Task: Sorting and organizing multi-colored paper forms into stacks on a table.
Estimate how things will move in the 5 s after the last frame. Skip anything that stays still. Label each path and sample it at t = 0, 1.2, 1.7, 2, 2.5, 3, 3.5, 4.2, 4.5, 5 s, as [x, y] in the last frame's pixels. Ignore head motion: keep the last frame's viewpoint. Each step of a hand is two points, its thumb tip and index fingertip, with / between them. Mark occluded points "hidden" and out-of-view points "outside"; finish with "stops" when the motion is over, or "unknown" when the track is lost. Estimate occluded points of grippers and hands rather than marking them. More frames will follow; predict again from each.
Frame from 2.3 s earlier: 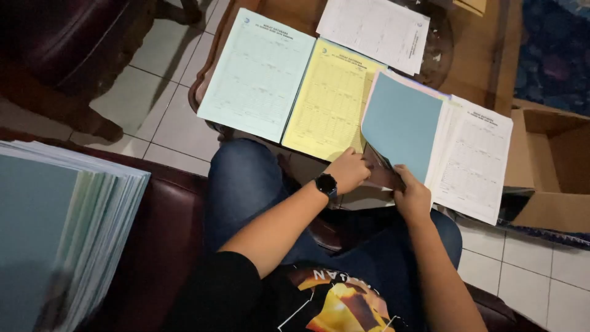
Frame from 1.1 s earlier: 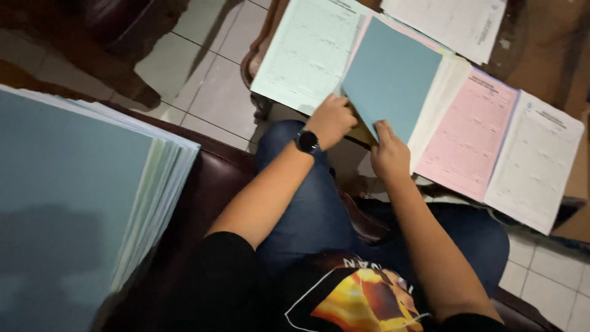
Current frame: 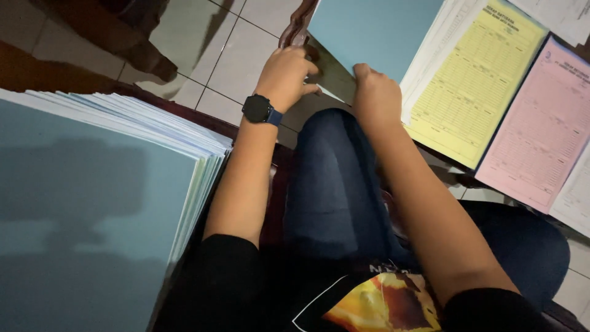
bundle of forms with blue cover: [383, 35] outside outside outside outside outside [543, 140] [542, 128] [544, 132] [552, 131]
left hand: [320, 90]/[316, 77] [579, 219]/[574, 210] [553, 217]/[552, 218] [550, 218]/[551, 217] [585, 218]/[576, 223] [471, 183]/[481, 167] [460, 177]/[458, 175] [479, 174]/[483, 174] [474, 174]/[476, 178] [520, 176]/[513, 178]
right hand: [370, 93]/[363, 84] outside [583, 229]/outside [584, 228]/outside [569, 228]/outside [562, 185]/[570, 167] [503, 195]/[510, 171] [511, 197]/[515, 168] [511, 198]/[515, 173] [511, 199]/[520, 170]

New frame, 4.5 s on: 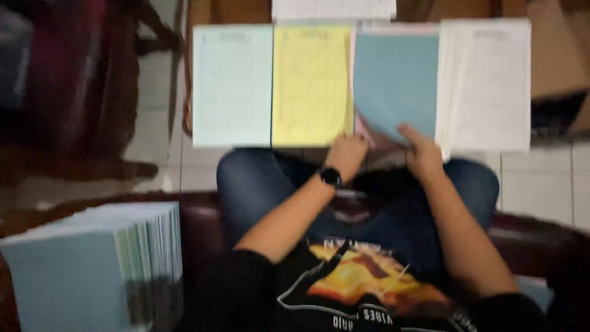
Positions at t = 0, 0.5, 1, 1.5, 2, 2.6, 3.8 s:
bundle of forms with blue cover: [399, 86] [401, 84] [330, 56] [319, 76] [260, 16] [230, 78] [497, 76]
left hand: [360, 146]/[364, 147] [377, 134]/[374, 137] [295, 144]/[290, 136] [287, 134]/[284, 140] [223, 145]/[215, 131] [207, 143]/[207, 143] [463, 134]/[462, 140]
right hand: [411, 148]/[399, 127] [410, 148]/[397, 124] [339, 113]/[327, 94] [316, 141]/[312, 118] [290, 84]/[279, 65] [227, 137]/[225, 122] [503, 135]/[494, 123]

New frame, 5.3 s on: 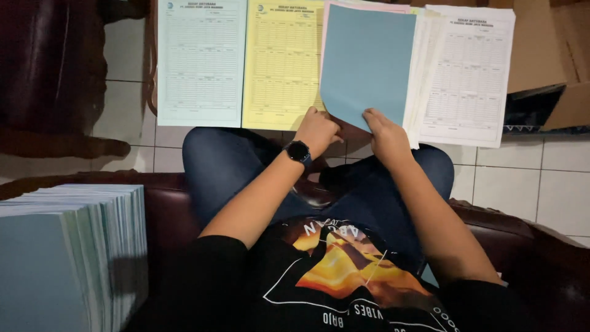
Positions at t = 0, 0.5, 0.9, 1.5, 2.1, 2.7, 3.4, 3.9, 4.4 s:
bundle of forms with blue cover: [371, 68] [368, 66] [367, 69] [367, 67] [284, 56] [275, 63] [191, 22] [191, 52] [189, 58]
left hand: [340, 140]/[333, 136] [333, 132]/[331, 141] [337, 132]/[332, 140] [335, 123]/[328, 125] [265, 131]/[258, 126] [257, 117]/[252, 124] [191, 128]/[184, 113] [184, 124]/[180, 117] [171, 121]/[170, 118]
right hand: [375, 131]/[365, 113] [372, 132]/[362, 113] [364, 138]/[361, 115] [380, 133]/[365, 111] [294, 113]/[284, 104] [285, 128]/[274, 109] [228, 73]/[214, 57] [209, 110]/[204, 106] [191, 125]/[194, 106]

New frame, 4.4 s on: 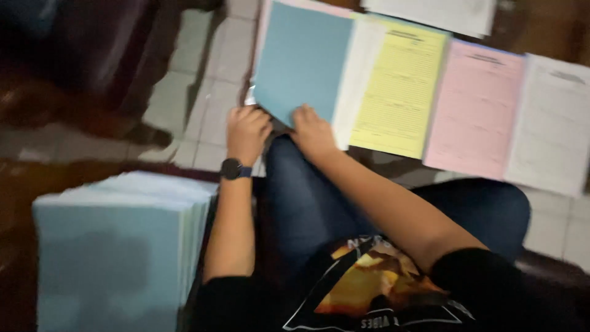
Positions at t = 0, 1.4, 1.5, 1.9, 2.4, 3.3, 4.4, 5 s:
bundle of forms with blue cover: [307, 65] [566, 121] [564, 121] [572, 124] [568, 88] [470, 52] [366, 21] [312, 60]
left hand: [271, 124]/[271, 120] [507, 187]/[505, 180] [508, 180]/[506, 179] [537, 172]/[534, 180] [438, 172]/[443, 152] [356, 150]/[359, 131] [289, 136]/[283, 116] [284, 112]/[282, 120]
right hand: [288, 130]/[297, 112] [554, 185]/[551, 165] [551, 185]/[547, 165] [534, 185]/[544, 165] [553, 146]/[565, 125] [472, 107]/[472, 91] [392, 75]/[376, 67] [307, 120]/[302, 112]

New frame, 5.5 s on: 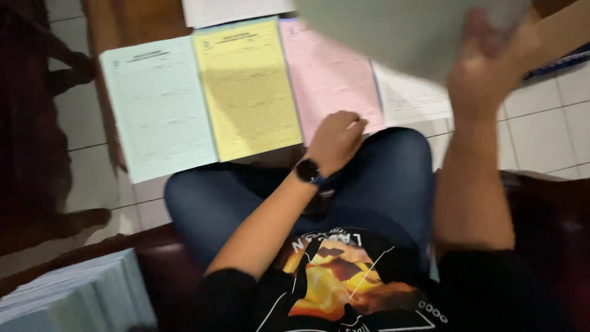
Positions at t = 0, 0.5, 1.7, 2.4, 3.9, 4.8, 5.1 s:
bundle of forms with blue cover: [406, 28] [412, 54] [330, 77] [240, 77] [148, 99] [413, 58] [418, 59]
left hand: [363, 132]/[365, 122] [397, 115]/[398, 122] [324, 141]/[321, 142] [236, 156]/[237, 162] [122, 152]/[99, 141] [397, 129]/[395, 124] [405, 115]/[404, 119]
right hand: [479, 10]/outside [433, 112]/[423, 99] [347, 141]/[337, 120] [275, 128]/[262, 121] [167, 125]/[178, 121] [441, 110]/[423, 98] [420, 124]/[420, 100]

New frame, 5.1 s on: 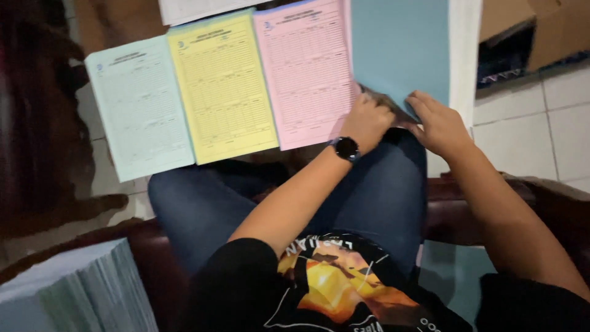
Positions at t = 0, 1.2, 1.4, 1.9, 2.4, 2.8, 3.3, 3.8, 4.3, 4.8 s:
bundle of forms with blue cover: [406, 53] [301, 50] [211, 40] [198, 90] [205, 64] [126, 97] [114, 111] [304, 42] [403, 45] [406, 50]
left hand: [388, 117]/[387, 122] [235, 141]/[227, 134] [225, 158]/[222, 150] [209, 142]/[203, 154] [159, 156]/[148, 148] [149, 168]/[145, 164] [109, 166]/[111, 168] [278, 153]/[281, 138] [385, 129]/[384, 130] [390, 116]/[387, 124]
right hand: [409, 126]/[409, 100] [341, 80]/[333, 74] [262, 83]/[242, 73] [235, 150]/[222, 129] [240, 84]/[241, 90] [159, 131]/[158, 130] [156, 155]/[152, 150] [365, 9]/outside [426, 109]/[414, 96] [409, 123]/[408, 105]

